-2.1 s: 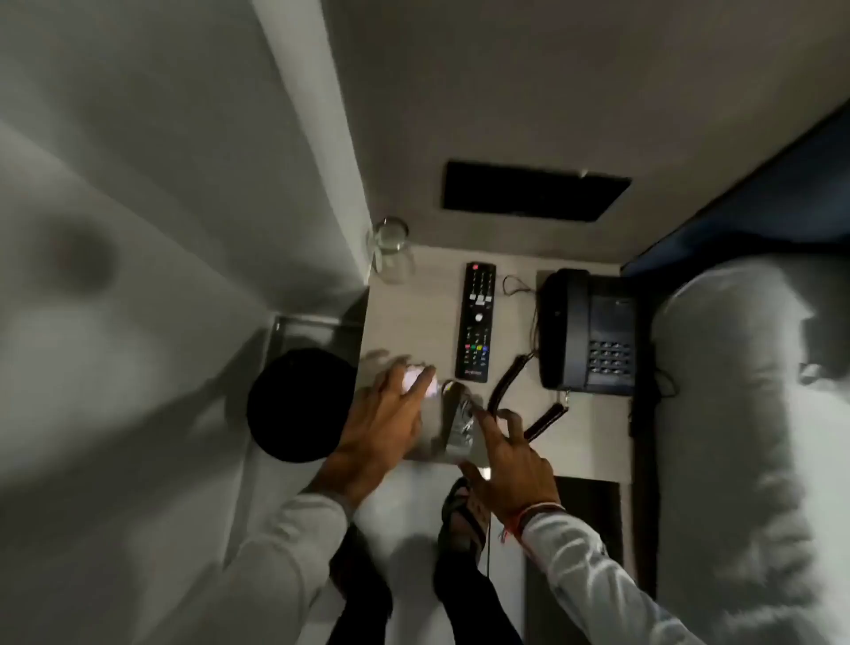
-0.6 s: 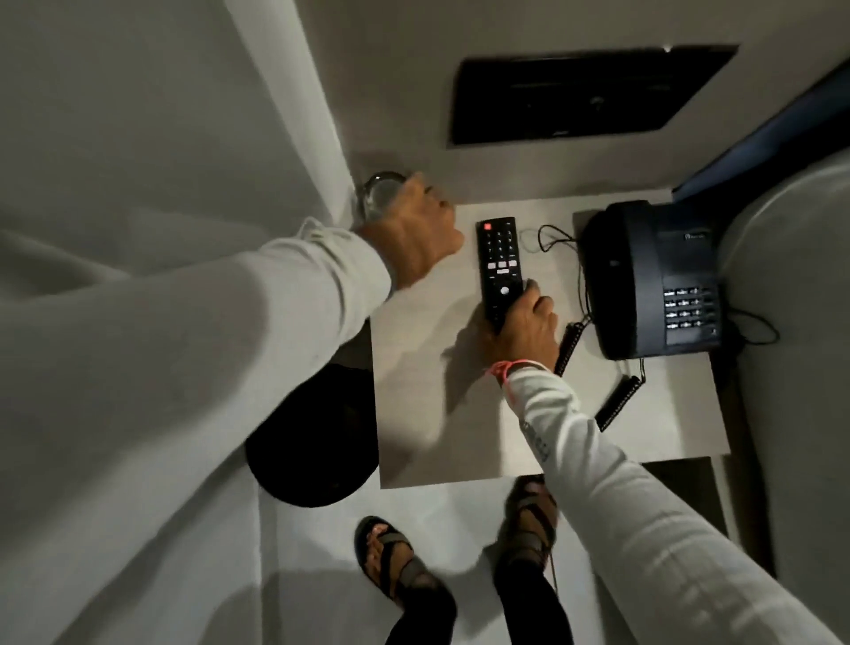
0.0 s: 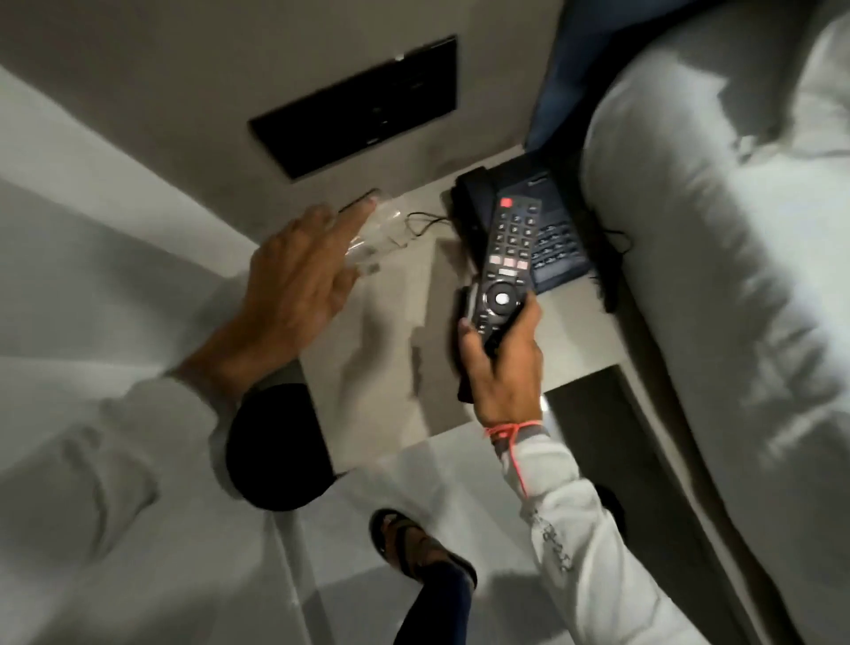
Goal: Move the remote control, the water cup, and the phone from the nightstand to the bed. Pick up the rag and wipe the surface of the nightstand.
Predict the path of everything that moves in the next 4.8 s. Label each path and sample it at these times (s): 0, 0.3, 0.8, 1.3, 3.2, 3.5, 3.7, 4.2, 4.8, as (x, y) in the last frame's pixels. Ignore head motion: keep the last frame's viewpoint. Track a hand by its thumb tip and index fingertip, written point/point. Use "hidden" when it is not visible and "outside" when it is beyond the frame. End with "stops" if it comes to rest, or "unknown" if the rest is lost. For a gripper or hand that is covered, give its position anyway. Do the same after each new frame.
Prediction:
black remote control: (501, 295) outside outside outside outside outside outside hidden hidden
clear drinking glass: (372, 234) outside outside outside outside outside outside hidden hidden
black corded telephone: (531, 226) (531, 226) (531, 226) (531, 226) outside outside stops
left hand: (357, 264)/(368, 194) outside outside (739, 263)/(698, 250) outside outside outside/(844, 138) outside outside
right hand: (467, 324)/(512, 285) outside outside outside unknown

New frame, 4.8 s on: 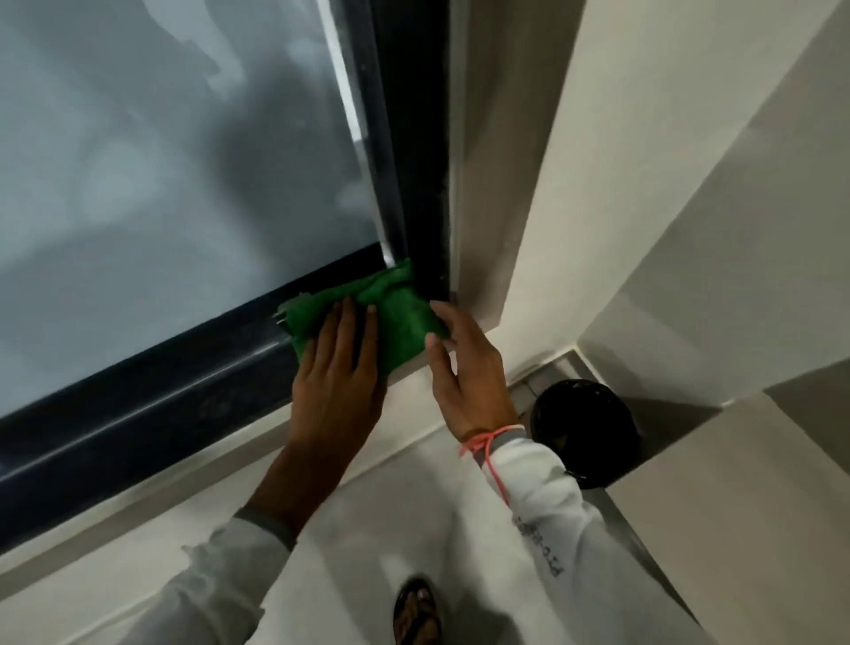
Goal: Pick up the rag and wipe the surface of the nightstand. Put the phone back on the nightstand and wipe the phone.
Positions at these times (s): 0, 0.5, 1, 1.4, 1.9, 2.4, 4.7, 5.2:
green rag: (369, 319) (606, 447) outside outside outside (674, 525) hidden hidden
left hand: (384, 389)/(361, 321) (547, 458)/(569, 444) outside (678, 494)/(690, 469) (667, 385)/(673, 359) (679, 411)/(683, 383) outside unknown
right hand: (431, 333)/(433, 305) (599, 428)/(574, 418) outside outside outside (637, 508)/(666, 487) unknown

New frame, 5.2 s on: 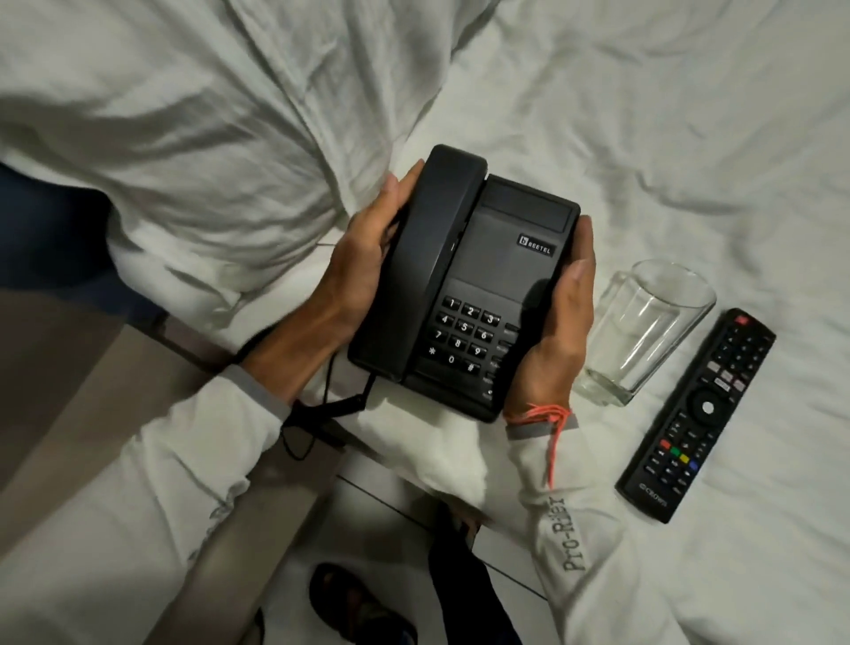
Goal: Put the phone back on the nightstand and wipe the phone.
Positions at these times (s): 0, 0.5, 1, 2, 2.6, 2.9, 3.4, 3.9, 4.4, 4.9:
black corded telephone: (359, 351) (207, 483) (150, 465) (187, 450) stops
green rag: hidden outside outside outside outside outside (48, 484) (177, 507) (118, 427) (207, 443)

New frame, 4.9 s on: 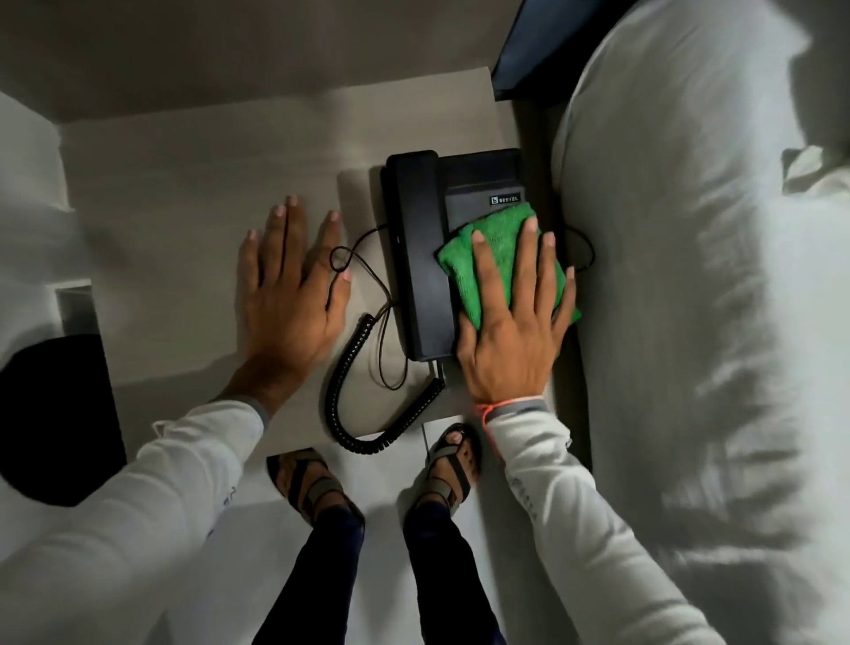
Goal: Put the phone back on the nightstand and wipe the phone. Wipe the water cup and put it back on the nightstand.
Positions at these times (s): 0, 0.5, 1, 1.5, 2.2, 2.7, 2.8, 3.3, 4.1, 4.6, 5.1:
clear drinking glass: hidden hidden hidden outside outside (732, 303) (445, 297) (157, 400) (209, 271) (193, 309) (254, 297)
green rag: (505, 269) (508, 391) (161, 380) (121, 331) (121, 331) (121, 331) (121, 331) (148, 344) (151, 368) outside (143, 385)
left hand: (338, 267)/(323, 214) (340, 272)/(332, 241) (166, 385)/(143, 360) (441, 234)/outside outside (475, 222)/(455, 29) (263, 250)/(189, 90) (223, 367)/(162, 298) (151, 439)/(180, 356) outside (116, 450)/(178, 399)
right hand: (460, 298)/(489, 237) (518, 388)/(532, 337) (164, 367)/(184, 342) (541, 239)/(674, 124) outside (648, 339)/(642, 207) (424, 352)/(430, 195) (190, 354)/(197, 297) (224, 249)/(217, 234) (150, 286)/(173, 269) (263, 272)/(233, 258)

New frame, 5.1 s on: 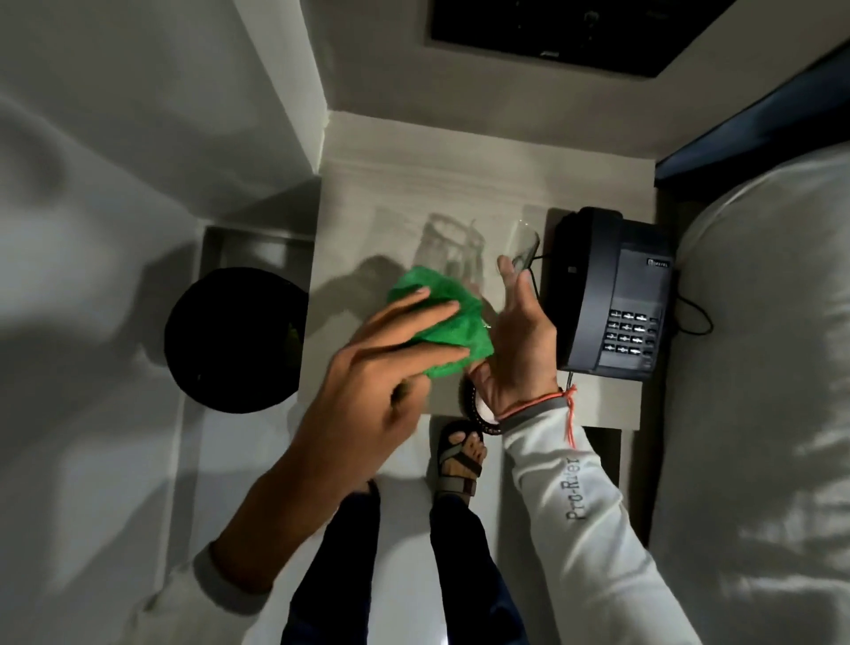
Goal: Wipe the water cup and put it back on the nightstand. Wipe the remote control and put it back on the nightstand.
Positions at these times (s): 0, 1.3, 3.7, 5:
black remote control: hidden hidden (581, 238) (490, 241)
clear drinking glass: (497, 282) (348, 111) stops
green rag: (440, 321) (351, 297) (611, 390) (430, 301)
left hand: (400, 361)/(455, 338) (378, 304)/(379, 262) (627, 329)/(656, 291) (399, 252)/(434, 240)
right hand: (513, 266)/(478, 249) (344, 130)/(383, 72) (629, 217)/(598, 207) (496, 207)/(463, 230)

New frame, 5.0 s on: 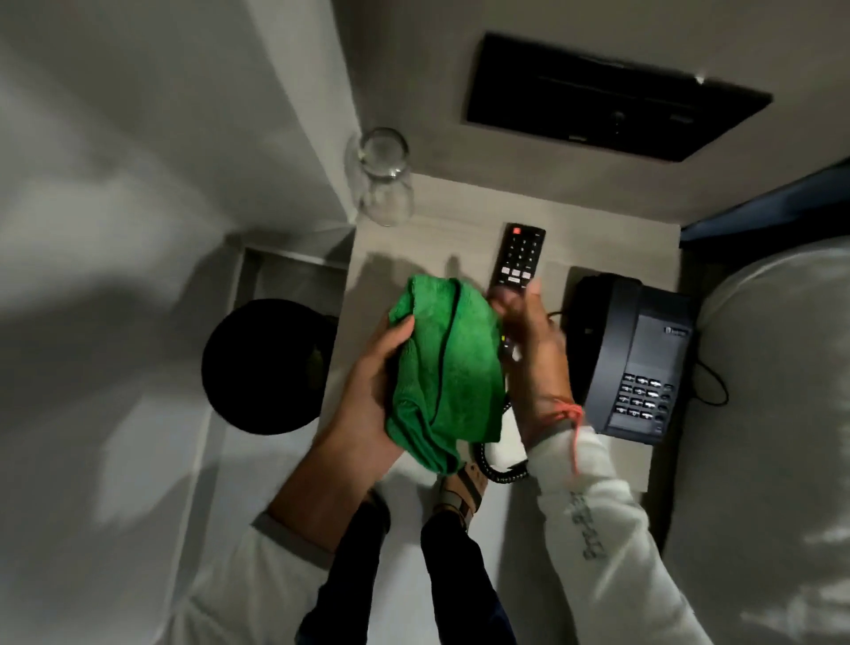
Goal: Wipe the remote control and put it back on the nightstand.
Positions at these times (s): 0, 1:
green rag: (446, 370) outside
right hand: (515, 282)/(483, 295) outside

